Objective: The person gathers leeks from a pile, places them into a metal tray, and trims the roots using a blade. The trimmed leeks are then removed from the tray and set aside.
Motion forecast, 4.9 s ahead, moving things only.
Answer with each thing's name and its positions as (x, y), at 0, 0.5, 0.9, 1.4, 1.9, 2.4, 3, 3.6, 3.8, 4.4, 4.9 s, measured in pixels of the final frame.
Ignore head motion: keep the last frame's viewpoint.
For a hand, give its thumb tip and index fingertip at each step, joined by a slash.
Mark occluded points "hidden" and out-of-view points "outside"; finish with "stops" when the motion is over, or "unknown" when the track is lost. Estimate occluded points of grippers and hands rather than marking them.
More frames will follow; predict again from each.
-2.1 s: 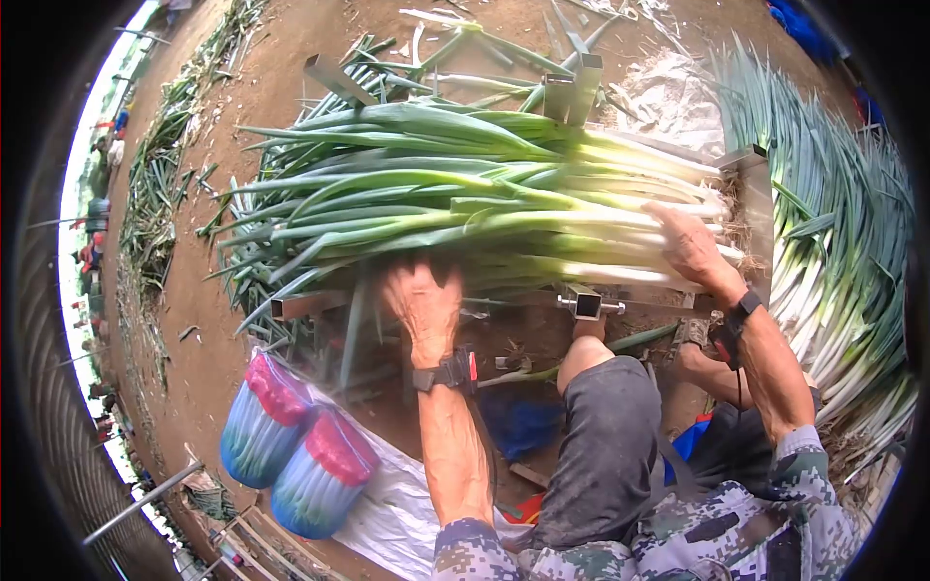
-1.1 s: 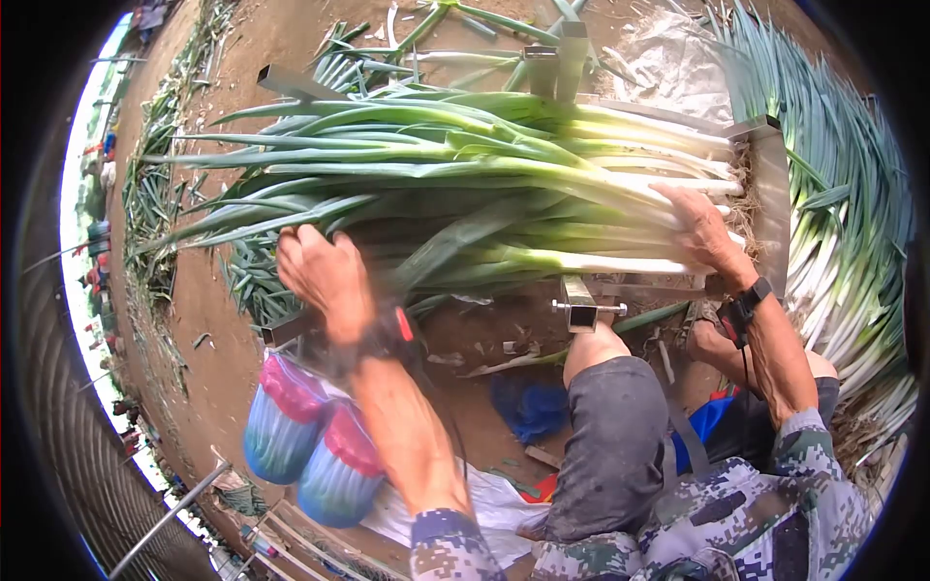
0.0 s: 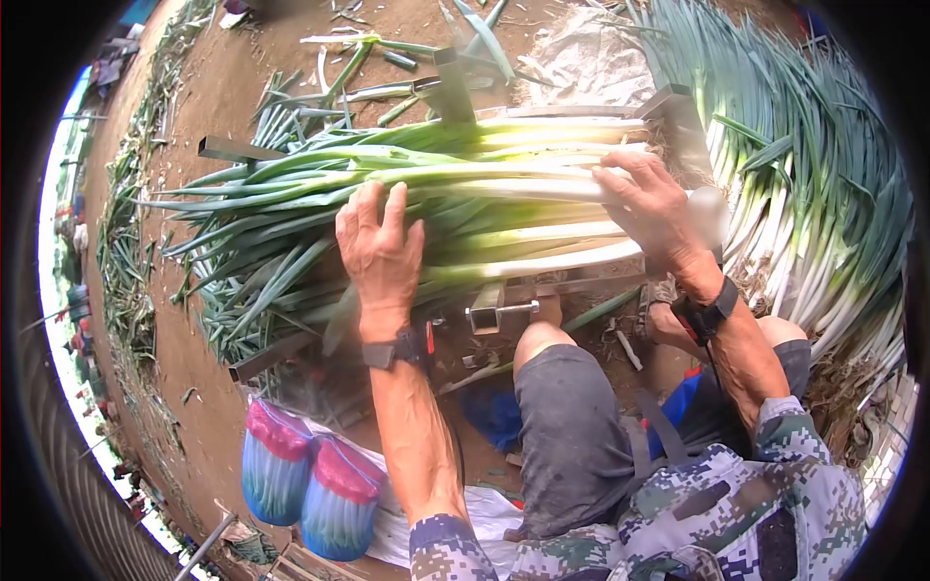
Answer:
small bunch of leeks: (480, 182) (478, 245) (501, 265) (503, 262) (501, 272) stops
handful of leeks with long roots: hidden hidden hidden hidden hidden (740, 166) (740, 166) (717, 153) (721, 145) (720, 137) (739, 142)
left hand: (411, 223)/(398, 187) (419, 265)/(416, 240) (455, 285)/(445, 262) (425, 281)/(421, 258) (462, 202)/(437, 158) (476, 247)/(454, 220) (451, 223)/(441, 223) (443, 232)/(437, 229) (437, 232)/(432, 228) (440, 227)/(436, 227) (443, 227)/(437, 225)
right hand: (614, 199)/(601, 172) (616, 237)/(609, 218) (607, 270)/(598, 245) (595, 202)/(599, 172) (622, 196)/(629, 184) (603, 235)/(609, 222) (747, 207)/(744, 207) (691, 185)/(723, 192) (684, 177)/(719, 180) (689, 171)/(718, 170) (722, 206)/(715, 209)

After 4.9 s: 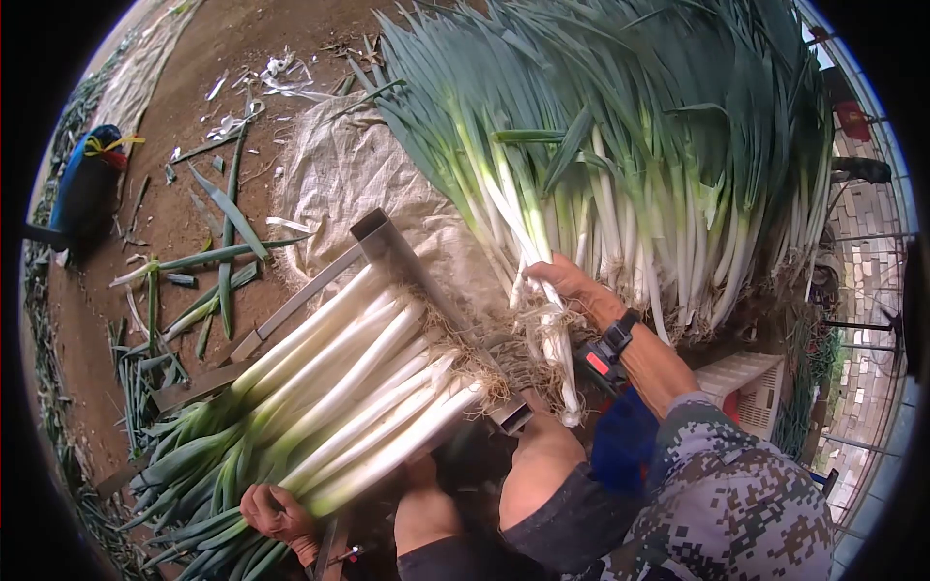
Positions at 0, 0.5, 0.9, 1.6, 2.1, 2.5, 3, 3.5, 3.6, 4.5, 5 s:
handful of leeks with long roots: (506, 189) (604, 296) (659, 411) hidden (301, 472) (272, 486) (246, 440) (227, 400) (232, 391) (243, 372) (243, 372)
left hand: (271, 489)/(267, 488) (235, 529)/(225, 519) outside outside (272, 564)/(259, 554) (263, 571)/(243, 574) (242, 521)/(207, 512) (202, 463)/(173, 451) (207, 448)/(182, 433) (247, 540)/(233, 534) (277, 545)/(248, 536)
right hand: (525, 270)/(523, 272) (656, 375)/(626, 366) (705, 459)/(661, 446) unknown

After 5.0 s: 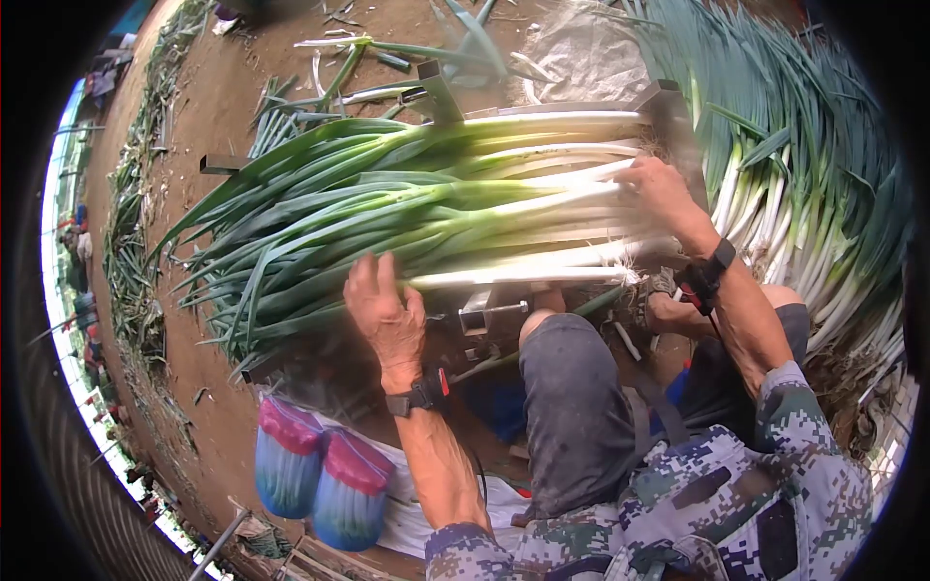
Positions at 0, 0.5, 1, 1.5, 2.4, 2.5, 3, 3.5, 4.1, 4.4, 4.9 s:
pair of leeks: hidden hidden hidden hidden hidden hidden hidden (713, 169) (713, 169) (694, 194) (682, 177)
left hand: (404, 284)/(389, 254) (415, 267)/(402, 235) (432, 281)/(420, 254) (449, 299)/(447, 269) (454, 209)/(445, 173) (457, 207)/(450, 174) (461, 226)/(449, 207) (455, 214)/(446, 200) (439, 218)/(433, 201) stops
right hand: (618, 196)/(619, 187) (547, 271)/(545, 256) (595, 237)/(595, 215) (592, 259)/(593, 242) (572, 212)/(572, 190) (572, 216)/(574, 194) (563, 192)/(570, 175) (565, 191)/(572, 182) (713, 220)/(712, 222) (693, 218)/(698, 219) (668, 192)/(674, 196)

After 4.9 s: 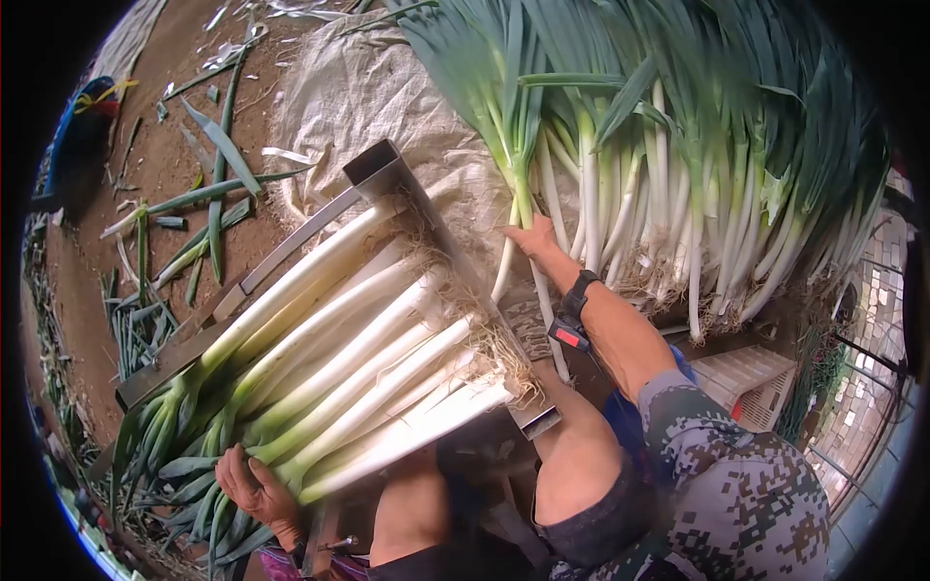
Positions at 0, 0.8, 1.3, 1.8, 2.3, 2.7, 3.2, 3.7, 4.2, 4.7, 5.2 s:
pair of leeks: (522, 189) (686, 121) (109, 431) (233, 395) (237, 378) (198, 377) (220, 343) (220, 342) (223, 340) (219, 358) (219, 358)
left hand: (251, 461)/(236, 447) (253, 461)/(238, 456) (251, 466)/(236, 462) (252, 467)/(237, 461) (253, 463)/(236, 459) (253, 462)/(234, 458) (252, 462)/(234, 455) (253, 461)/(235, 453) (226, 420)/(180, 402) (231, 410)/(188, 388) (231, 411)/(189, 384)
right hand: (505, 227)/(518, 223) (736, 204)/(644, 177) (165, 563)/(144, 545) (254, 390)/(231, 384) (257, 369)/(231, 355) (208, 388)/(196, 356) (219, 356)/(213, 332) (226, 343)/(216, 321) (355, 241)/(346, 235) (365, 150)/(372, 154) (541, 205)/(551, 192)

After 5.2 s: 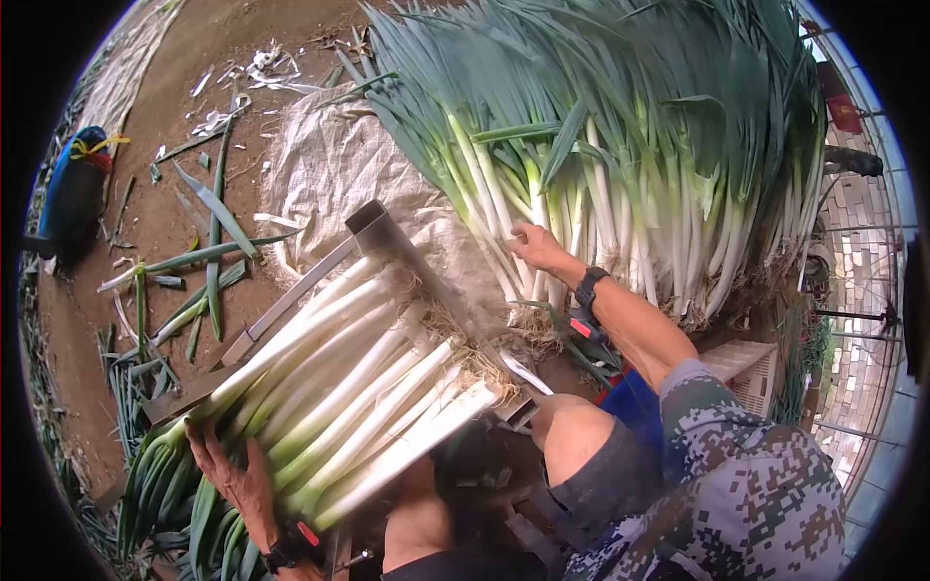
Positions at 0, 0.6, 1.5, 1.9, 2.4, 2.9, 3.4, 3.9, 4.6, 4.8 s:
bunch of three thick leeks: (477, 171) (477, 171) (429, 148) (436, 153) (476, 195) (474, 167) (490, 205) (728, 468) outside outside
right hand: (502, 246)/(510, 234) (480, 278)/(491, 255) (437, 205)/(450, 196) (444, 208)/(453, 204) (493, 266)/(510, 249) (520, 248)/(489, 245) (543, 280)/(526, 284) (743, 507)/(695, 466) (717, 551)/(713, 518) (673, 570)/(656, 571)

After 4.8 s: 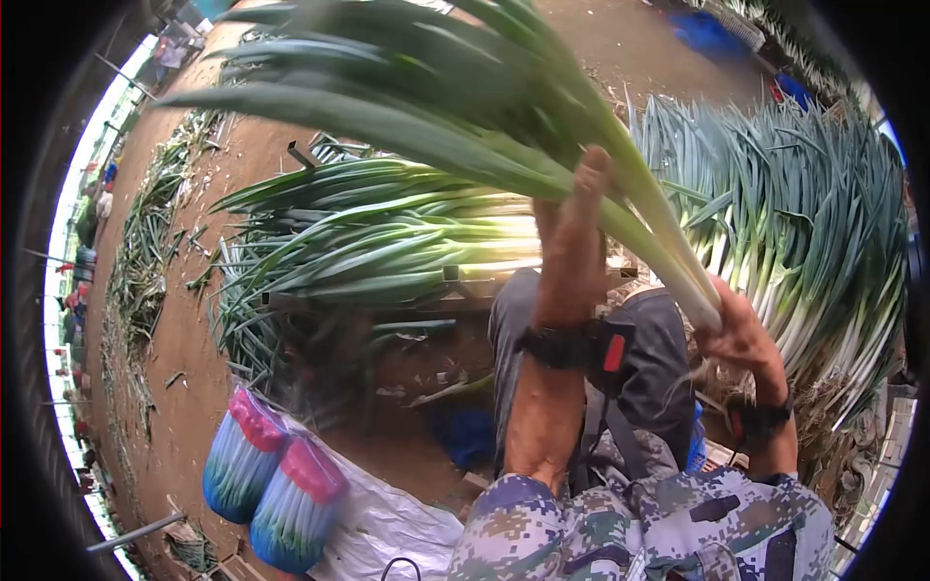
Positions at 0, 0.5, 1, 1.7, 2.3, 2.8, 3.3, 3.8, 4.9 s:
bunch of three thick leeks: (618, 196) (459, 233) (456, 224) (478, 244) (467, 240) (458, 242) (457, 227) (459, 214) (475, 259)
left hand: (587, 157)/(590, 144) (422, 257)/(421, 259) (413, 254)/(405, 232) (440, 282)/(446, 254) (445, 285)/(445, 254) (433, 263)/(435, 253) (415, 231)/(414, 215) (408, 221)/(409, 188) (435, 275)/(438, 256)
right hand: (698, 324)/(690, 273) (568, 235)/(555, 209) (533, 230)/(531, 214) (553, 269)/(557, 257) (527, 243)/(528, 225) (536, 247)/(535, 235) (536, 225)/(537, 209) (525, 215)/(524, 197) (527, 270)/(523, 255)

